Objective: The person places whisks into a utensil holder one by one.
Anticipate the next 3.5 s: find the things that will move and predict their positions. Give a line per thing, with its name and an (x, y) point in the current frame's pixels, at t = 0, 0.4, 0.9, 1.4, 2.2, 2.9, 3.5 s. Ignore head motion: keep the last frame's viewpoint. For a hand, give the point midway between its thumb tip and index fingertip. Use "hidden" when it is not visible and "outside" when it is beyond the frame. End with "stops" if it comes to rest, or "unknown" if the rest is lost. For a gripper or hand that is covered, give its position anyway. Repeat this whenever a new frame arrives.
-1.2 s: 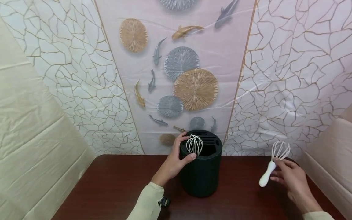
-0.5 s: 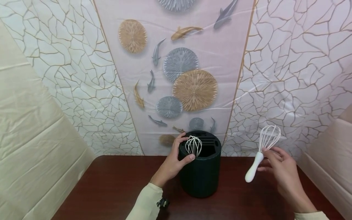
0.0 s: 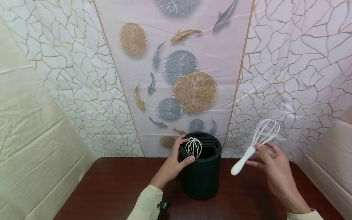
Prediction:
white whisk: (255, 147) (251, 138) (244, 130) (232, 131) (217, 141) (212, 148) (208, 152)
right hand: (259, 142) (256, 136) (249, 127) (239, 126) (223, 135) (216, 142) (210, 147)

